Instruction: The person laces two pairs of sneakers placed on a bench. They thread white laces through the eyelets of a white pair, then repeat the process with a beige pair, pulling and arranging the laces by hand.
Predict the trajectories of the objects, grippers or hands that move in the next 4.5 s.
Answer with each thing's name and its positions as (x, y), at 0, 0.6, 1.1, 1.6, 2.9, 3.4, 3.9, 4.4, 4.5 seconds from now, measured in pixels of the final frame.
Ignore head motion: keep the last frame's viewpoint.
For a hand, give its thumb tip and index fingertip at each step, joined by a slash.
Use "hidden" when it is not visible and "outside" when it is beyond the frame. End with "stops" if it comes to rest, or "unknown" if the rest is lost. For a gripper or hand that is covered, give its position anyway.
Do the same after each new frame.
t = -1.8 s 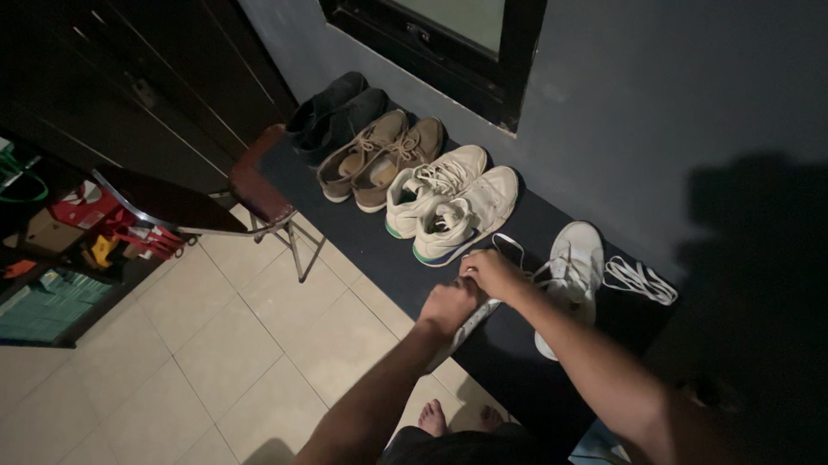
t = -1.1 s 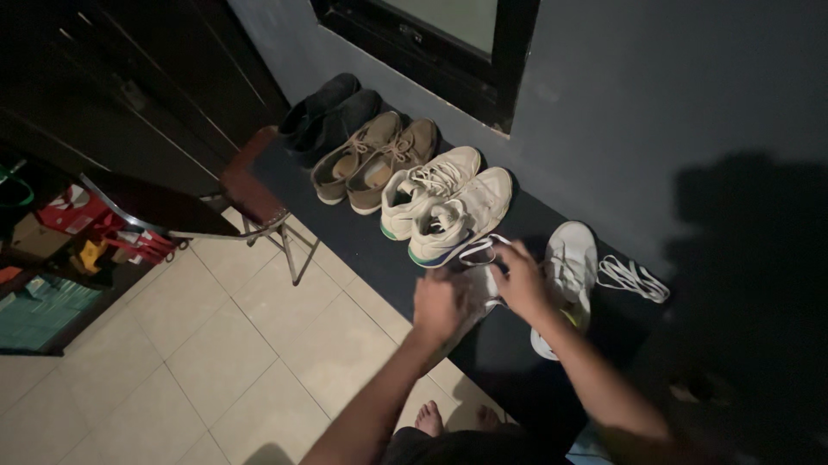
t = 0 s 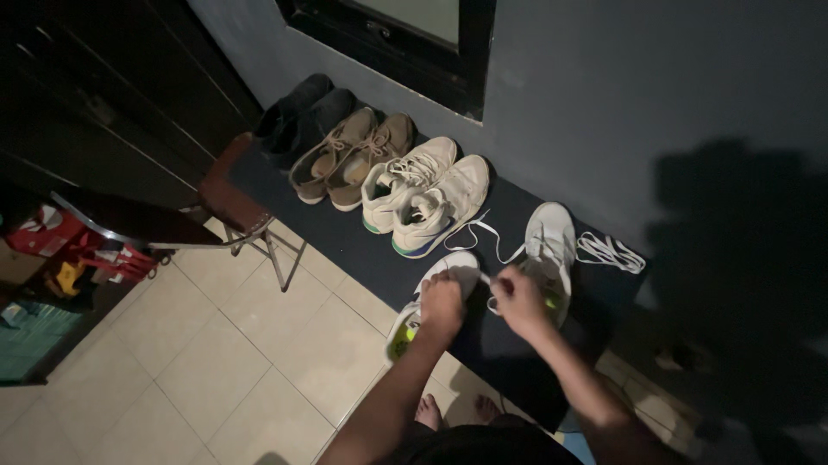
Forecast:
white shoelace: (489, 265) (537, 188) (376, 325) (296, 322) (351, 380) (424, 345) (397, 320) (397, 292) (395, 291)
left hand: (455, 299)/(452, 284) (428, 288)/(442, 302) (432, 253)/(430, 256) (34, 232)/(34, 239) (225, 354)/(244, 347) (411, 374)/(419, 376) (397, 312)/(413, 310) (403, 303)/(414, 294) (402, 303)/(413, 291)
right hand: (491, 281)/(495, 283) (647, 39)/(639, 29) (375, 306)/(361, 296) (451, 352)/(454, 373) (497, 340)/(471, 327) (429, 306)/(415, 316) (406, 347)/(403, 358) (402, 305)/(397, 290) (399, 304)/(393, 281)

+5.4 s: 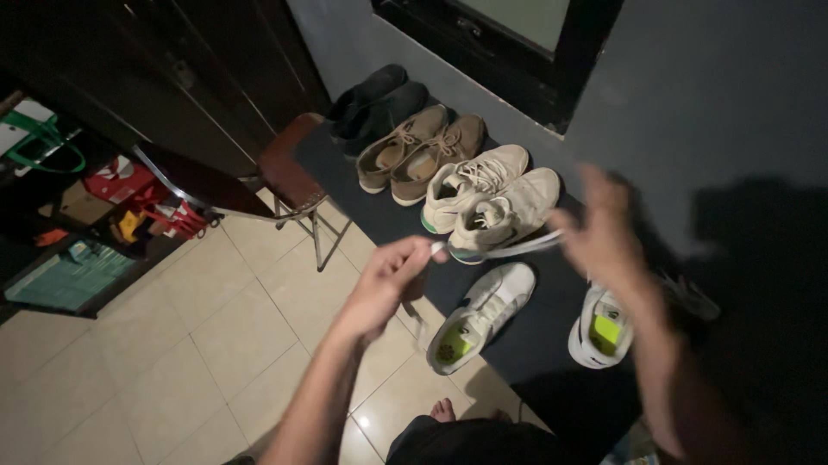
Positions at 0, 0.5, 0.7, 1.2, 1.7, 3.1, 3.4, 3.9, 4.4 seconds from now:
white sneaker with neon insole: (481, 315) (481, 315) (481, 315) (481, 315) hidden (503, 293) (558, 258) (548, 259) (542, 259)
white sneaker with neon insole: (605, 310) (605, 310) (605, 310) (605, 310) (605, 310) (594, 297) (592, 293) (599, 282) (595, 281)
beige high-top sneaker: (474, 183) (474, 183) (474, 183) (474, 183) (474, 183) (474, 183) (474, 183) (464, 182) (431, 184)
beige high-top sneaker: (506, 214) (506, 214) (506, 214) (506, 214) (506, 214) (506, 214) (506, 214) (496, 216) (475, 229)
white shoelace: (498, 252) (433, 248) (423, 248) (428, 271) (478, 249) (674, 296) stops
beige shoelace: (483, 173) (483, 173) (483, 173) (483, 173) (483, 173) (483, 173) (483, 173) (473, 175) (440, 177)
left hand: (425, 250)/(439, 264) (411, 209)/(426, 205) (390, 205)/(401, 192) (365, 249)/(374, 260) (482, 261)/(494, 251) (491, 349)/(488, 330) (538, 306)/(540, 286) (458, 215)/(445, 191) (431, 226)/(425, 195)
right hand: (549, 221)/(566, 179) (448, 245)/(436, 243) (447, 262)/(436, 278) (478, 270)/(483, 292) (494, 257)/(491, 255) (585, 331)/(609, 320) (568, 324)/(590, 320) (520, 288)/(529, 281) (533, 286)/(538, 280)

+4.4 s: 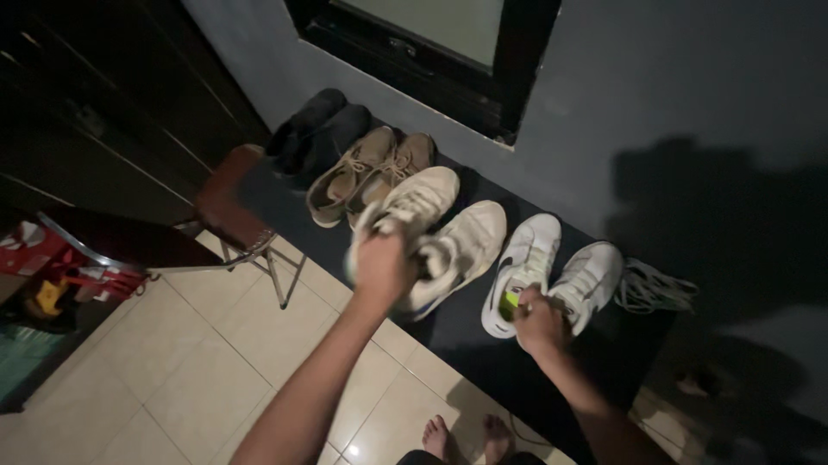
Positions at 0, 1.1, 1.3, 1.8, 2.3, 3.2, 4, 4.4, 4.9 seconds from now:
white sneaker with neon insole: (521, 274) (420, 213) (441, 219) stops
white sneaker with neon insole: (577, 293) (457, 230) (463, 230) (481, 245) stops
beige high-top sneaker: (402, 220) (372, 378) (404, 372) (504, 320) (496, 322) (493, 329) (514, 349) stops
beige high-top sneaker: (453, 258) (445, 405) (476, 405) (561, 361) (543, 337) (542, 346) (558, 362) stops
beige shoelace: hidden hidden hidden hidden (533, 347) (538, 356) (738, 271) (481, 281) (431, 382)
beige shoelace: (410, 211) (381, 358) (414, 354) (513, 309) (504, 311) (505, 316) stops
left hand: (408, 262)/(398, 231) (382, 450)/(365, 402) (413, 444)/(394, 396) (512, 379)/(499, 344) (514, 376)/(511, 337) (516, 365)/(508, 340) (492, 278)/(494, 286) (152, 322)/(164, 322) outside
right hand: (517, 304)/(521, 298) (410, 278)/(410, 248) (415, 273)/(413, 253) (578, 286)/(565, 284) (537, 376)/(545, 347) (544, 369)/(543, 366) outside outside (754, 233)/(729, 227)

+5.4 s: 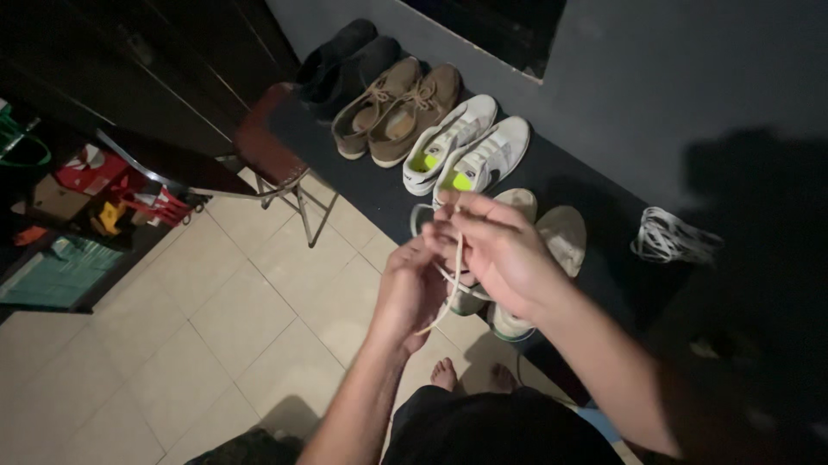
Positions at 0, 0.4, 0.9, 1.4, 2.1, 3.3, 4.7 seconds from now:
beige shoelace: (450, 269) (461, 261) (429, 240) (413, 230) (436, 242) (414, 267) (413, 267)
left hand: (431, 231)/(462, 234) (458, 239)/(484, 247) (406, 216)/(427, 214) (392, 215)/(415, 196) (431, 234)/(444, 229) (410, 251)/(423, 275) (369, 297)/(390, 299)
right hand: (458, 217)/(438, 202) (464, 219)/(448, 202) (448, 268)/(455, 235) (437, 258)/(437, 238) (443, 242)/(434, 241) (430, 305)/(443, 281) (448, 253)/(430, 240)

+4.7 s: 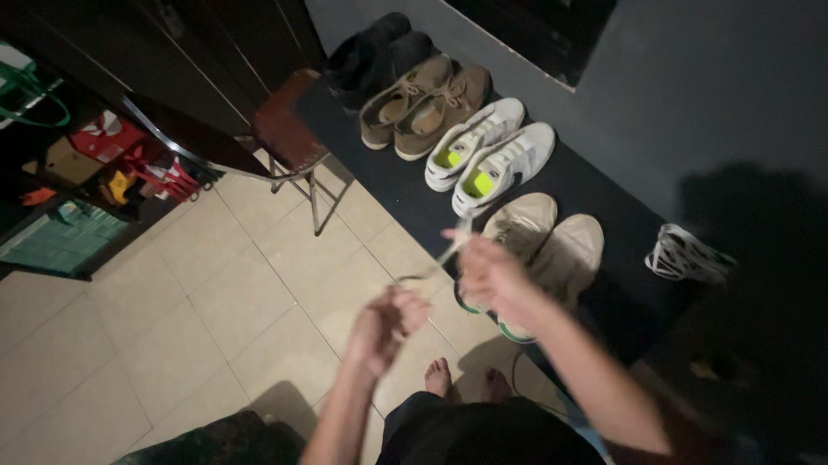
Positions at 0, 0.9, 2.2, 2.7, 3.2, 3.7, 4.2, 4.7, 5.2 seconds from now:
beige high-top sneaker: (508, 243) (508, 243) (508, 243) (508, 243) (508, 243) (508, 243) (508, 243) (519, 258) (513, 265)
beige shoelace: (433, 266) (435, 294) (566, 255) (555, 252) (542, 246) (632, 210) (631, 213) (637, 222) (637, 222)
beige shoelace: (516, 235) (516, 235) (516, 235) (516, 235) (516, 235) (516, 235) (516, 235) (516, 235) (521, 252)
left hand: (385, 291)/(407, 295) (441, 327)/(445, 342) (575, 238)/(572, 257) (555, 206)/(555, 201) (552, 217)/(559, 220) (475, 295)/(476, 292) (478, 304)/(478, 291) (501, 305)/(494, 285) (483, 278)/(493, 260)
right hand: (472, 255)/(453, 241) (452, 333)/(443, 307) (567, 274)/(559, 255) (575, 257)/(562, 246) (538, 270)/(532, 286) (618, 216)/(635, 205) (625, 229)/(642, 213) (563, 267)/(558, 263) (514, 282)/(516, 266)

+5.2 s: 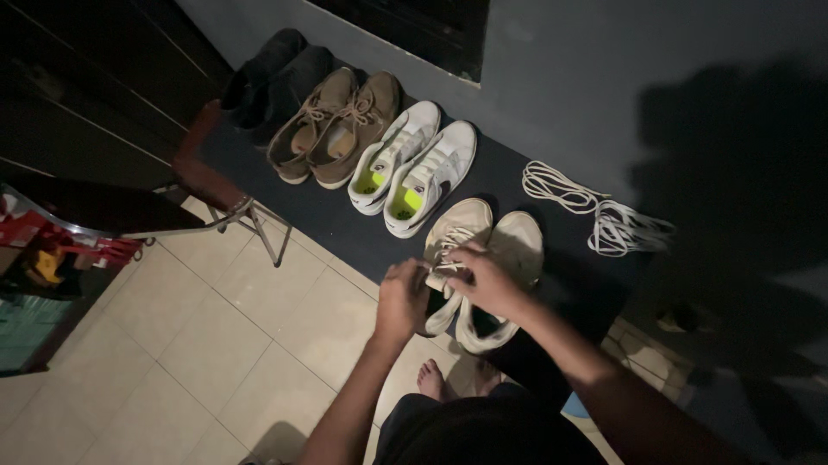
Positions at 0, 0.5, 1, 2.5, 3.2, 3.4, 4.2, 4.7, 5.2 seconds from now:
left hand: (421, 286)/(425, 267) (420, 278)/(419, 263) (436, 274)/(440, 264) (427, 271)/(413, 273) (364, 256)/(382, 264) (361, 276)/(350, 290) (432, 262)/(429, 254) (432, 268)/(427, 267) (416, 259)/(423, 267)
right hand: (454, 280)/(454, 263) (456, 254)/(458, 256) (440, 278)/(448, 267) (463, 276)/(462, 269) (473, 246)/(473, 240) (463, 276)/(462, 270) (474, 256)/(479, 248) (470, 254)/(470, 260) (470, 264)/(468, 265)

